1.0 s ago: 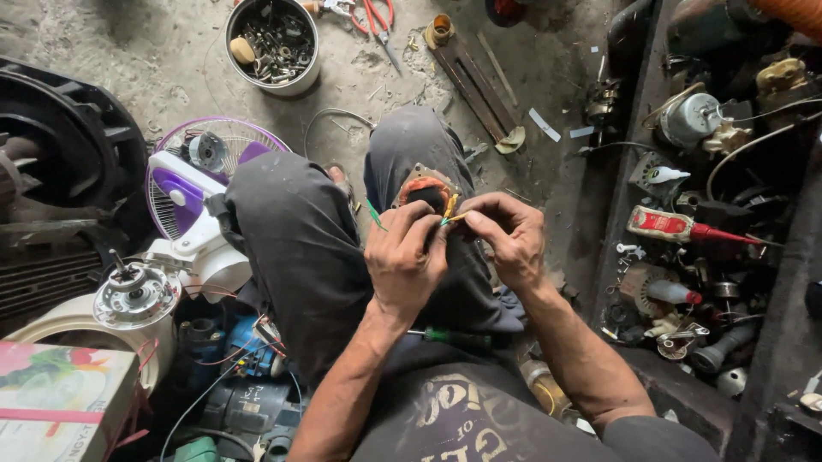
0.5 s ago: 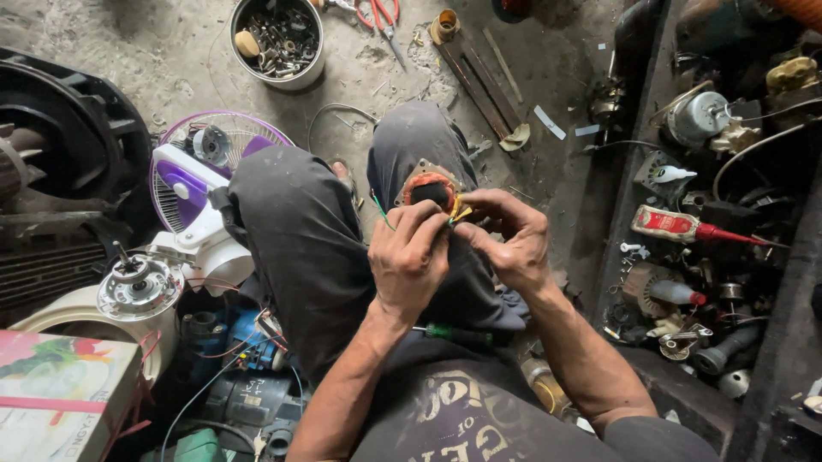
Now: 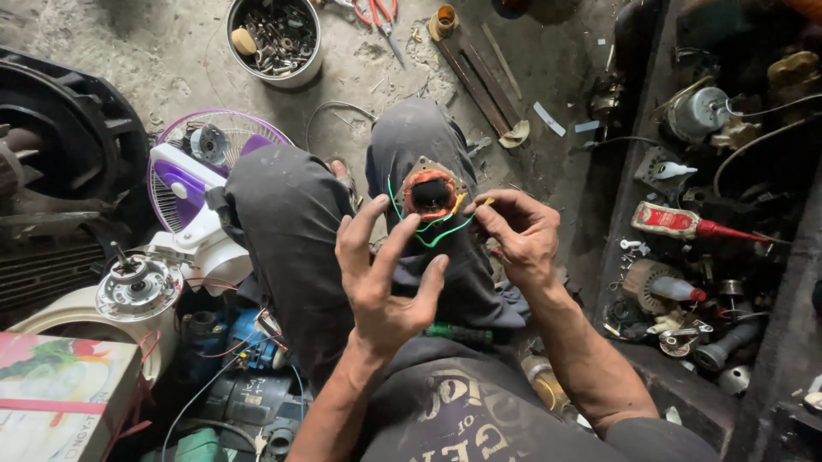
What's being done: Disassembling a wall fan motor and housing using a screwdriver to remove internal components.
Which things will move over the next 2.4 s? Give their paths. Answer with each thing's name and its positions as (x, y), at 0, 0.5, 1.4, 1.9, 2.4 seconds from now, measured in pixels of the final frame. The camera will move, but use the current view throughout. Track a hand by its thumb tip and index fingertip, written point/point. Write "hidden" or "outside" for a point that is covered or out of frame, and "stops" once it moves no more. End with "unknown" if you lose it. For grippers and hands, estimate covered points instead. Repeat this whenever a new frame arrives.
small yellow wire sleeve: (488, 201) (482, 173) (456, 196) (452, 200) (458, 204)
left hand: (447, 252)/(418, 217) (457, 220)/(445, 212) (445, 217)/(437, 216) stops
right hand: (478, 207)/(478, 200) (481, 180)/(478, 170) (466, 198)/(458, 188) (452, 206)/(455, 186) (463, 206)/(466, 196)

